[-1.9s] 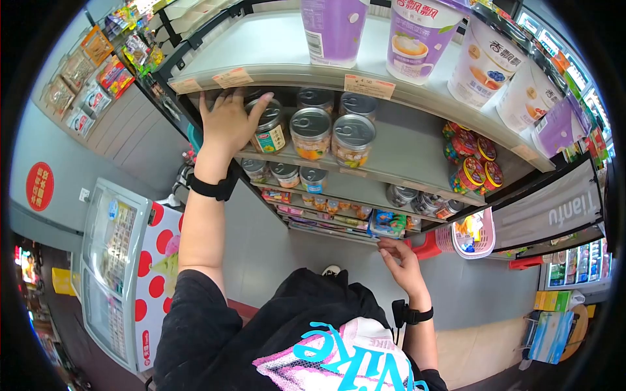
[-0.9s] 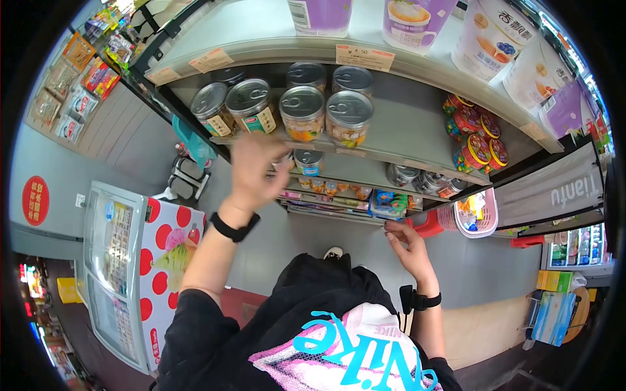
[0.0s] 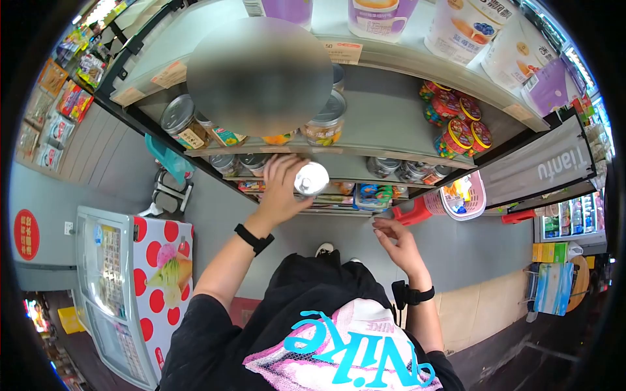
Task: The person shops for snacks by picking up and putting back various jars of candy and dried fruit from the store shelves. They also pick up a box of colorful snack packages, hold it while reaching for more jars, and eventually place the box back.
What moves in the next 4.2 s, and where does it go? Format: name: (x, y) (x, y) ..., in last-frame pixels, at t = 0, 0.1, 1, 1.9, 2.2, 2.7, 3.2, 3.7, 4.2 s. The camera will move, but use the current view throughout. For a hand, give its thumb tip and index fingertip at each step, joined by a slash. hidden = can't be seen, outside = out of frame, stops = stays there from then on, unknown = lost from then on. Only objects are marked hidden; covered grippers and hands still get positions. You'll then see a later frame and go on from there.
clear jar with blue and green label: (310, 179) (326, 195) (380, 217) (347, 233) (358, 233) (363, 224) (348, 227) (272, 176) (229, 163)
left hand: (311, 198)/(307, 161) (324, 217)/(323, 176) (349, 238)/(347, 183) (337, 241)/(332, 202) (344, 257)/(345, 203) (353, 257)/(348, 197) (348, 253)/(344, 199) (284, 192)/(245, 158) (245, 159)/(208, 146)
right hand: (378, 234)/(378, 221) (371, 238)/(376, 216) (398, 215)/(375, 207) (375, 220)/(363, 227) (362, 231)/(363, 217) (361, 246)/(378, 196) (347, 255)/(357, 202) (360, 244)/(369, 207) (362, 238)/(367, 210)

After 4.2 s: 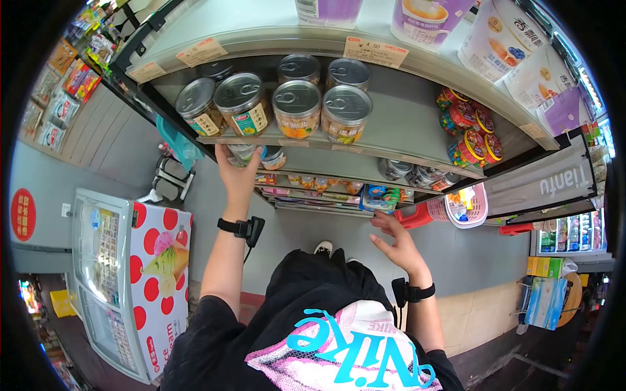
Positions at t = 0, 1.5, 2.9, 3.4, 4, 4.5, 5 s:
clear jar of dark dried fruit: (395, 169) (399, 169) (382, 193) (401, 167) stops
left hand: (259, 150)/(222, 134) (399, 185)/(386, 152) (376, 167)/(377, 176) (403, 171)/(397, 148) (395, 183)/(389, 145) (322, 216)/(331, 202) (325, 189)/(322, 175)
right hand: (372, 238)/(378, 211) (384, 242)/(386, 227) (402, 249)/(403, 237) (400, 251)/(402, 240) (401, 253)/(404, 242) (399, 249)/(401, 238) (397, 255)/(401, 244)

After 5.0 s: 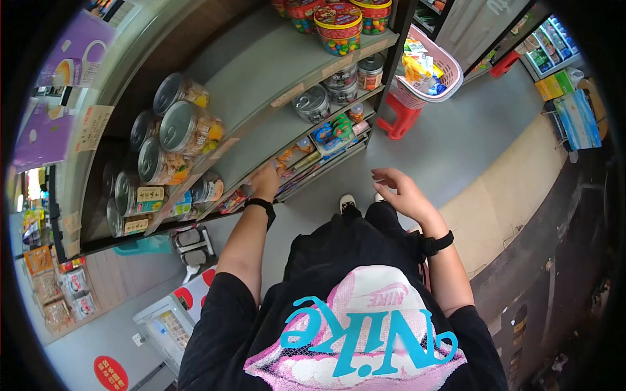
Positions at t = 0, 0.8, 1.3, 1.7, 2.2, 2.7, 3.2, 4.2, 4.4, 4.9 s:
small bottle of round orange candy: hidden hidden (316, 183) (338, 188) (359, 194) (382, 178) (330, 115) (288, 58) (284, 59) (302, 48)
small bottle of orange and yellow candy: hidden hidden (308, 204) (319, 220) (342, 228) (369, 218) (329, 166) (279, 23) stops
left hand: (281, 170)/(270, 161) (284, 161)/(275, 161) (304, 187)/(294, 166) (315, 190)/(311, 172) (341, 192)/(333, 176) (370, 180)/(357, 165) (315, 122)/(295, 110) (306, 35)/(244, 32) (309, 71)/(268, 56) (326, 69)/(278, 51)

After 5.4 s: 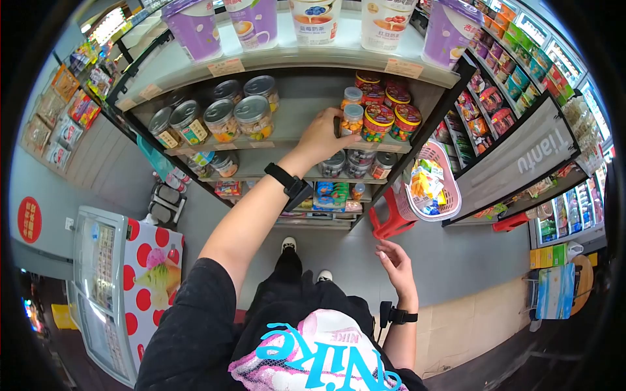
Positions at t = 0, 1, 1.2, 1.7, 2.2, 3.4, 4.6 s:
small bottle of orange and yellow candy: hidden hidden hidden hidden hidden (304, 218) (337, 85)
small bottle of orange candy: hidden hidden hidden hidden hidden (295, 232) (327, 109)
left hand: (359, 139)/(339, 114) (298, 224)/(296, 208) (304, 200)/(301, 185) (310, 195)/(305, 187) (304, 189)/(295, 188) (296, 221)/(290, 205) (341, 90)/(328, 81)
right hand: (379, 255)/(381, 242) (378, 251)/(379, 240) (379, 255)/(381, 243) (387, 264)/(390, 254) (384, 261)/(387, 250) (374, 252)/(376, 242) (380, 254)/(383, 243)

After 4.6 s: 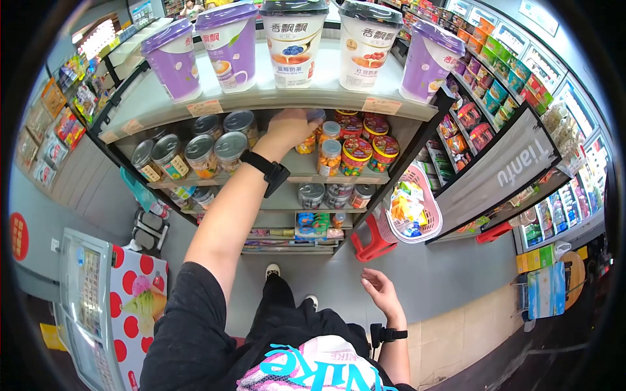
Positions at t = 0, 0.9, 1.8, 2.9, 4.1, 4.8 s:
small bottle of orange and yellow candy: (315, 117) (307, 145) (307, 157) stops
small bottle of orange candy: (305, 142) (325, 118) stops
small bottle of mixed candy with yellow label: hidden hidden hidden hidden (286, 128) (301, 113)
small bottle of orange candy: hidden hidden hidden hidden (269, 114) (307, 130)
left hand: (319, 123)/(306, 113) (310, 150)/(302, 126) (269, 238)/(266, 227) (253, 223)/(245, 215) (286, 140)/(284, 118) (309, 107)/(304, 108)

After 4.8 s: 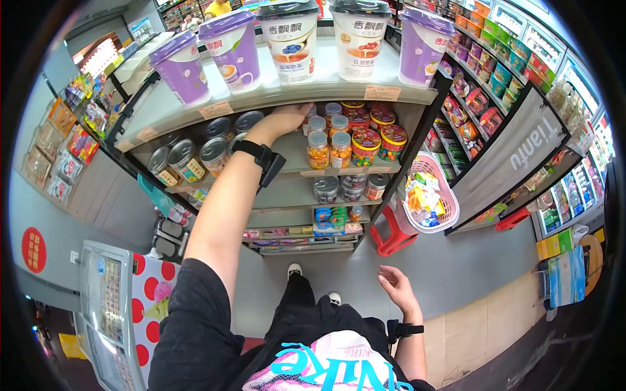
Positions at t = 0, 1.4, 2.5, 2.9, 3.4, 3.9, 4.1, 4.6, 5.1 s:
small bottle of mixed candy with yellow label: (309, 110) (292, 153) stops
small bottle of orange snacks: hidden hidden hidden hidden hidden (305, 254) (319, 262) (336, 257) (347, 260)
small bottle of white candy: hidden hidden hidden hidden hidden (299, 244) (313, 251) (306, 256) (291, 242)
left hand: (316, 103)/(311, 105) (293, 147)/(296, 129) (283, 213)/(277, 212) (287, 202)/(283, 201) (283, 217)/(280, 215) (300, 259)/(295, 247) (311, 266)/(307, 251) (297, 256)/(301, 242) (276, 234)/(285, 220)
right hand: (379, 278)/(380, 268) (377, 273)/(378, 262) (380, 281)/(382, 273) (380, 282)/(384, 274) (378, 280)/(381, 272) (352, 273)/(355, 260) (330, 277)/(334, 255) (335, 273)/(339, 254) (346, 272)/(345, 260)

